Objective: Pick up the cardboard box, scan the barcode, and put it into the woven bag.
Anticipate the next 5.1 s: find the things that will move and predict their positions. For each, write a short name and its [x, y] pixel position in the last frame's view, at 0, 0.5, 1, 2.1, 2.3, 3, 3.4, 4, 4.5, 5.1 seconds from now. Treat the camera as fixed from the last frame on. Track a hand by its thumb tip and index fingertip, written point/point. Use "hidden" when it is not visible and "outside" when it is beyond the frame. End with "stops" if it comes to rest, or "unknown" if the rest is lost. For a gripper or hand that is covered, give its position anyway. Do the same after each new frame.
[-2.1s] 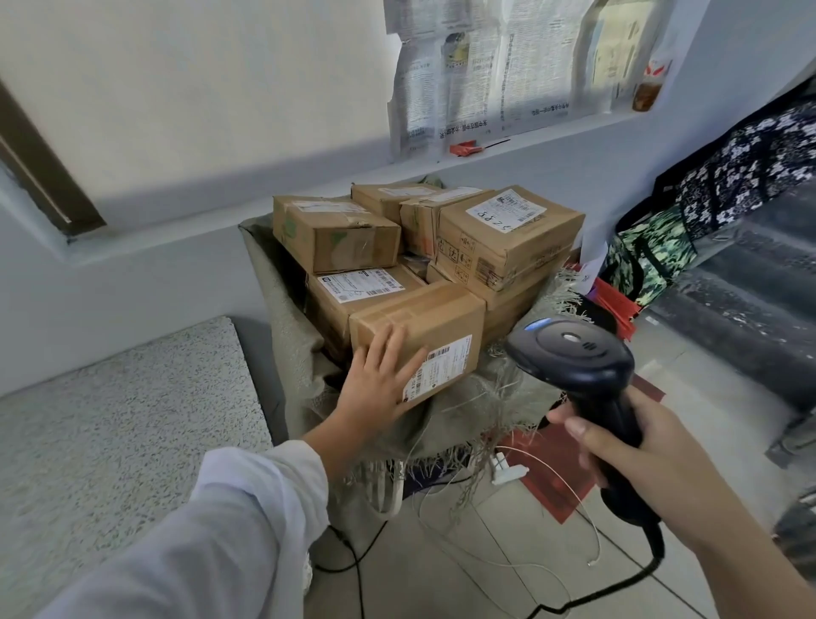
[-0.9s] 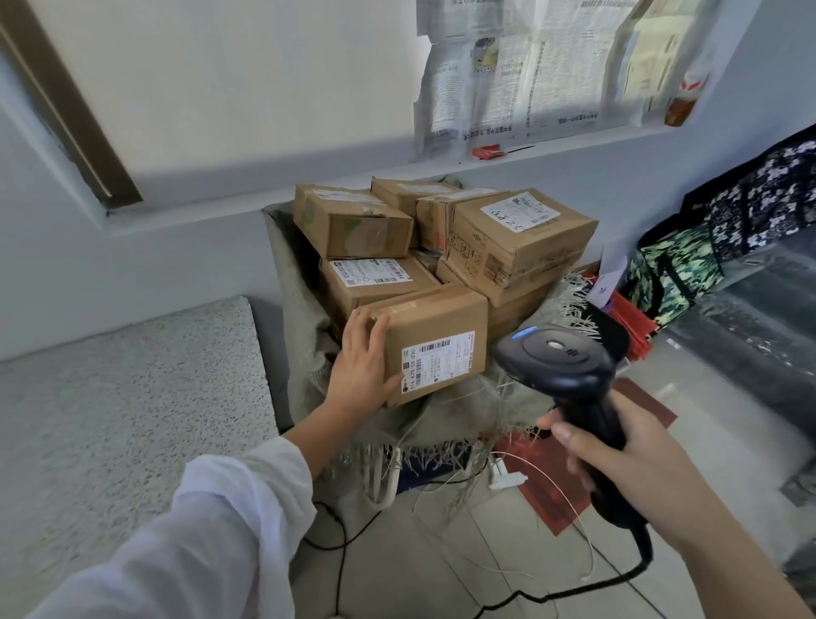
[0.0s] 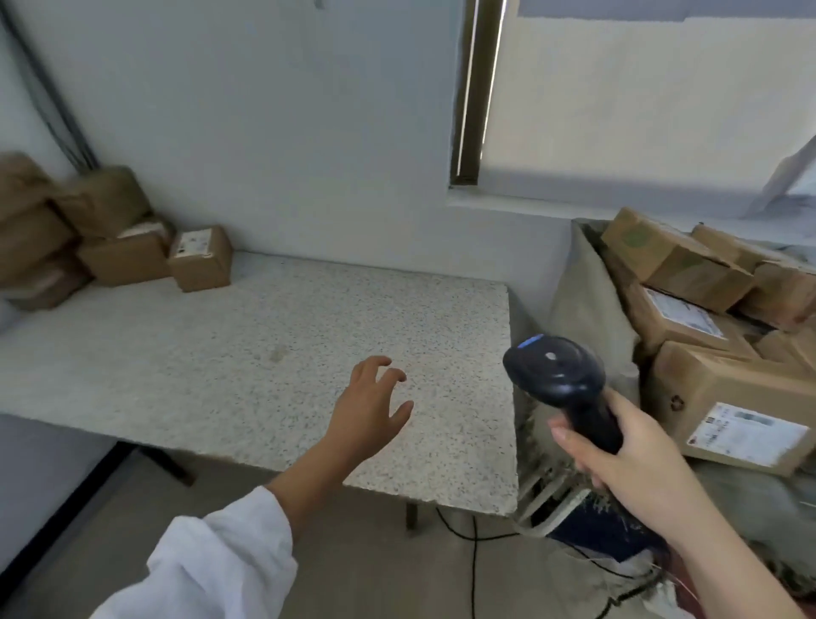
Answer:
black barcode scanner: [571, 396] [286, 353] [226, 270] [143, 195] [155, 202] [192, 224] [165, 222] [149, 241] [152, 270] [156, 282]
cardboard box with small pink sticker: [200, 258] [200, 258] [200, 258] [193, 241] [205, 249] [225, 275] [222, 289] [226, 306] [230, 306] [236, 305]
left hand: [412, 394]/[403, 368] [159, 416]/[153, 394] [143, 339]/[138, 324] [204, 241]/[185, 225] [220, 251]/[200, 247] [191, 292]/[197, 271] [188, 302]/[188, 263] [180, 329]/[188, 282] [188, 334]/[194, 281] [195, 329]/[197, 278]
right hand: [549, 430]/[559, 418] [270, 394]/[283, 372] [213, 297]/[220, 288] [106, 202]/[155, 208] unknown

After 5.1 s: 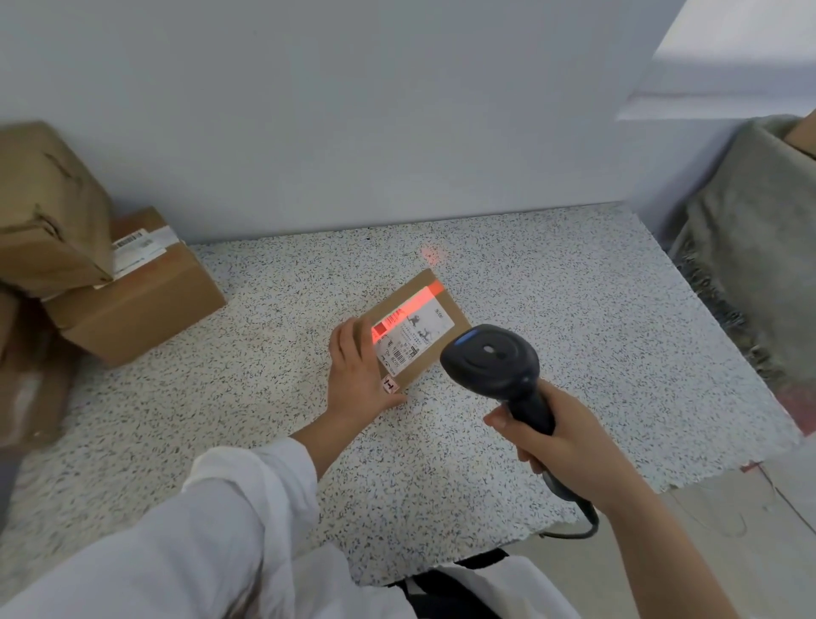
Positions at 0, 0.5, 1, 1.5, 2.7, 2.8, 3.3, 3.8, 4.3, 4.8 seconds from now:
black barcode scanner: [507, 383] [518, 401] [528, 415] [544, 434] outside outside outside outside outside outside
cardboard box with small pink sticker: [411, 331] [417, 369] [408, 379] [413, 386] outside outside outside outside outside outside
left hand: [413, 392]/[360, 315] [377, 413]/[382, 320] [357, 408]/[387, 318] [357, 411]/[392, 321] outside outside outside outside outside outside
right hand: [487, 418]/[498, 419] [521, 452]/[519, 433] [537, 467]/[531, 444] [552, 485]/[544, 456] outside outside outside outside outside outside

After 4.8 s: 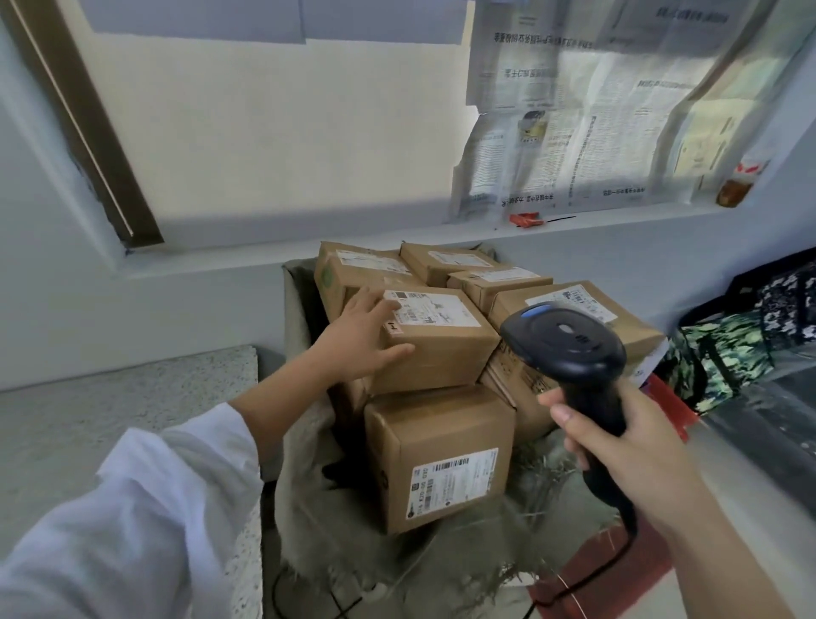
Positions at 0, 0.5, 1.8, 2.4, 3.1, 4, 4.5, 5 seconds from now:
black barcode scanner: [579, 373] [440, 395] hidden hidden hidden hidden hidden hidden
cardboard box with small pink sticker: [431, 337] [377, 349] hidden hidden hidden hidden hidden hidden
left hand: [413, 343]/[401, 299] [280, 426]/[275, 413] unknown
right hand: [549, 407]/[546, 399] [424, 434]/[422, 428] unknown

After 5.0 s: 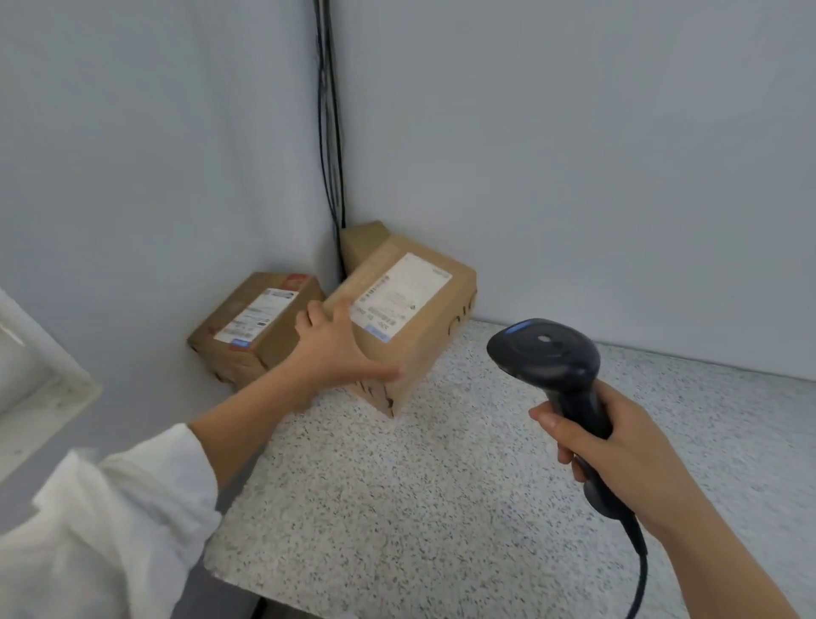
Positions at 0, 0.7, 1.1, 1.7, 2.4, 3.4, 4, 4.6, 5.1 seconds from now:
black barcode scanner: [564, 383] [686, 480] [681, 507] [692, 521] [692, 521] [784, 545] outside outside hidden
cardboard box with black lettering: [400, 315] [500, 454] [505, 456] [516, 450] [519, 453] [518, 453] [597, 464] outside hidden
left hand: [398, 372]/[345, 293] [508, 524]/[442, 430] [520, 533]/[450, 442] [526, 532]/[461, 437] [526, 530]/[463, 436] [517, 521]/[458, 431] [590, 525]/[512, 440] outside outside
right hand: [532, 410]/[539, 407] [657, 507]/[668, 507] [660, 541]/[671, 541] [672, 559]/[689, 555] [672, 559]/[692, 559] [761, 583]/[768, 571] outside outside unknown

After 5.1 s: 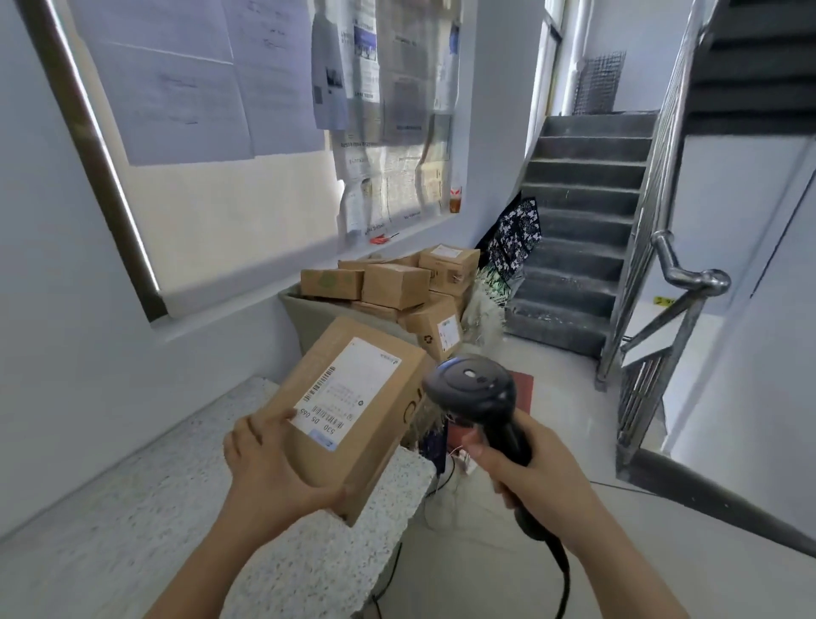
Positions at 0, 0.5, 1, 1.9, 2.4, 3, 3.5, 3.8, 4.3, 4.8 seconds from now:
black barcode scanner: [488, 415] [540, 302] [496, 201] [439, 193] [430, 201] [438, 205] [438, 220] [414, 247] [358, 352] [207, 515]
cardboard box with black lettering: [349, 408] [445, 298] [431, 204] [404, 208] [389, 228] [400, 222] [426, 218] [426, 218] hidden hidden
left hand: [349, 494]/[296, 406] [439, 358]/[380, 306] [422, 236]/[382, 210] [392, 219]/[363, 212] [372, 236]/[358, 231] [383, 225]/[366, 221] [385, 247]/[368, 245] [361, 293]/[335, 295] [313, 481]/[259, 512] outside
right hand: [465, 443]/[471, 437] [528, 321]/[528, 315] [485, 214]/[489, 213] [431, 196]/[431, 197] [424, 204]/[424, 207] [430, 207]/[430, 209] [434, 223]/[429, 230] [414, 253]/[409, 256] [369, 369]/[354, 377] [214, 557]/[193, 563]

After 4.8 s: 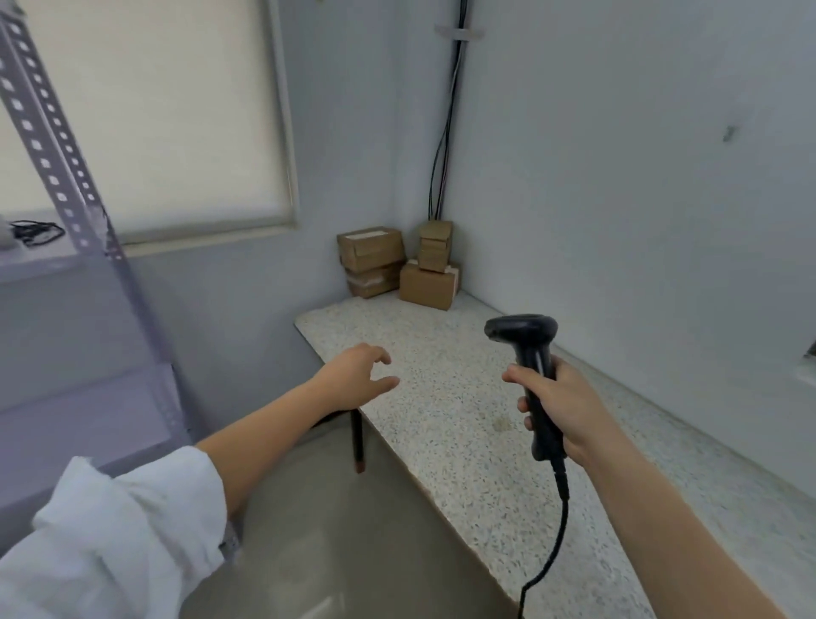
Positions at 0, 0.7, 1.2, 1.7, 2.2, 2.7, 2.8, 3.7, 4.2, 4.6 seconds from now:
black barcode scanner: [532, 360] [442, 251] [444, 228] [453, 225] [460, 226] [465, 253] [466, 265] [474, 302] [475, 314] [460, 312]
narrow worn cardboard box: [435, 245] [435, 245] [435, 245] [437, 239] [437, 239] [437, 308] [442, 323] [453, 349] [450, 367] [444, 347]
left hand: [397, 378]/[389, 359] [379, 278]/[372, 270] [423, 240]/[419, 230] [449, 242]/[437, 236] [443, 238]/[432, 232] [432, 288]/[426, 283] [429, 305]/[423, 302] [442, 364]/[436, 327] [433, 347]/[439, 341] [425, 323]/[435, 317]
right hand: [504, 364]/[508, 365] [427, 254]/[429, 255] [429, 228]/[435, 233] [441, 229]/[445, 231] [447, 229]/[452, 231] [450, 255]/[455, 260] [451, 266]/[455, 272] [458, 305]/[463, 309] [460, 316]/[465, 319] [444, 313]/[451, 319]

